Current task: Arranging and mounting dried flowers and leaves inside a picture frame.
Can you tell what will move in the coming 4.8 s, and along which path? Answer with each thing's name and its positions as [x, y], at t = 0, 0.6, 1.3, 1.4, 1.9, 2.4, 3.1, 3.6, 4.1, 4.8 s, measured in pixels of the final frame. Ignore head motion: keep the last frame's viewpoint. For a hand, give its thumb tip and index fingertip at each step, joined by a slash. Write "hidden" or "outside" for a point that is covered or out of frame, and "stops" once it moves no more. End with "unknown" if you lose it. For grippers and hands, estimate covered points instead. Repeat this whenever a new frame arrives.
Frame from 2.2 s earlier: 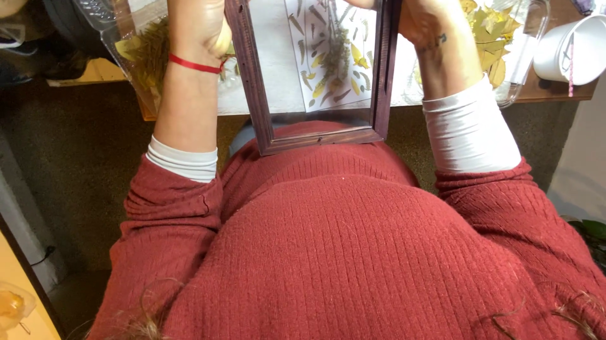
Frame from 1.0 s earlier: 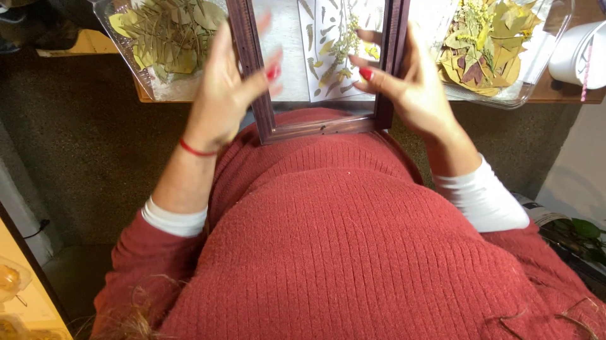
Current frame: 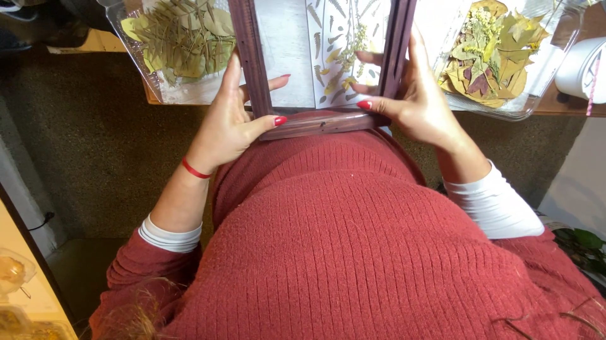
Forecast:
dark wooden picture frame: [322, 40] [271, 4] outside outside outside [291, 8] [301, 1] outside [312, 6] [306, 2]
white sheet with pressed flowers: [348, 45] [348, 45] [348, 45] [348, 45] [357, 48] [369, 51] [376, 43] [376, 43] [375, 51] [375, 48]
left hand: [276, 115]/[245, 32] [247, 67]/outside [256, 50]/outside [259, 50]/outside [278, 48]/outside [275, 63]/outside [280, 56]/outside [276, 30]/outside [274, 33]/outside [265, 32]/outside
right hand: [367, 98]/[400, 16] [379, 34]/outside [383, 115]/[399, 96] [387, 115]/[396, 104] [388, 107]/[394, 100] [391, 107]/[390, 106] [389, 120]/[392, 118] [396, 114]/[401, 111] [387, 106]/[394, 100] [387, 113]/[390, 107]

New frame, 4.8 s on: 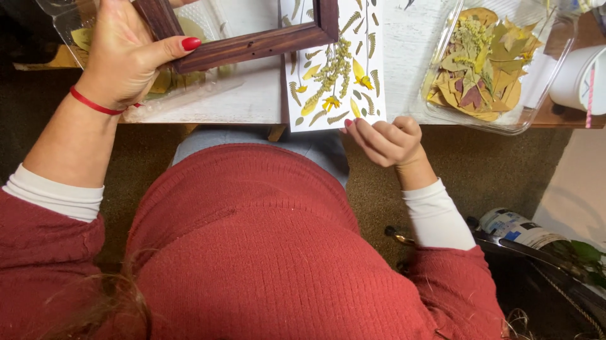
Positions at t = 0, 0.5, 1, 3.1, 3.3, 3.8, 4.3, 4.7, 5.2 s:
dark wooden picture frame: [241, 9] outside outside outside outside outside outside outside outside
white sheet with pressed flowers: [333, 59] [353, 62] [359, 80] outside outside outside outside outside outside
left hand: [195, 41]/outside outside outside [268, 42]/outside [266, 47]/outside [267, 50]/outside [259, 47]/outside [261, 43]/outside [239, 25]/outside
right hand: [346, 126]/[348, 120] [383, 127]/[375, 124] [408, 143]/[410, 143] outside outside outside outside outside [333, 59]/[361, 9]

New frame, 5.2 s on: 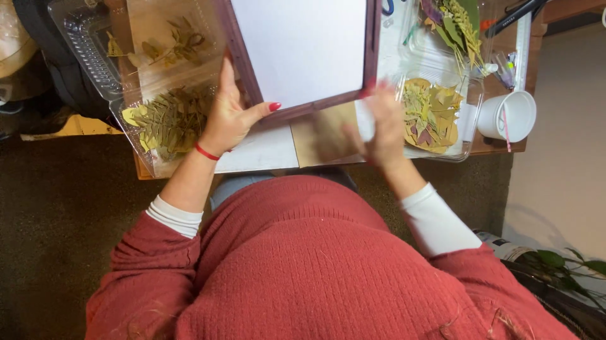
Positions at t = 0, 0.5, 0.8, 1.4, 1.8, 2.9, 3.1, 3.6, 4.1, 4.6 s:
dark wooden picture frame: [298, 38] [284, 55] [290, 70] [290, 76] [268, 68] [314, 130] [314, 132] [319, 132] [326, 124] [328, 122]
white sheet with pressed flowers: [300, 38] [286, 55] [290, 68] [290, 74] [268, 68] [314, 130] [314, 132] [307, 135] hidden hidden
tan backing board: [324, 137] [324, 137] [324, 137] [324, 137] [351, 108] [439, 129] [413, 125] [347, 125] [329, 118] [327, 115]
left hand: [276, 104]/[232, 44] [270, 123]/[230, 64] [274, 142]/[244, 87] [274, 137]/[242, 80] [267, 130]/[229, 77] [306, 188]/[279, 144] [308, 188]/[281, 146] [315, 186]/[287, 149] [312, 190]/[291, 152] [309, 187]/[296, 151]
right hand: [341, 122]/[363, 91] [366, 116]/[379, 93] [345, 126]/[362, 97] [338, 148]/[371, 120] [314, 154]/[362, 117] [449, 185]/[429, 142] [421, 180]/[411, 136] [335, 177]/[372, 137] [314, 169]/[348, 132] [311, 164]/[344, 129]

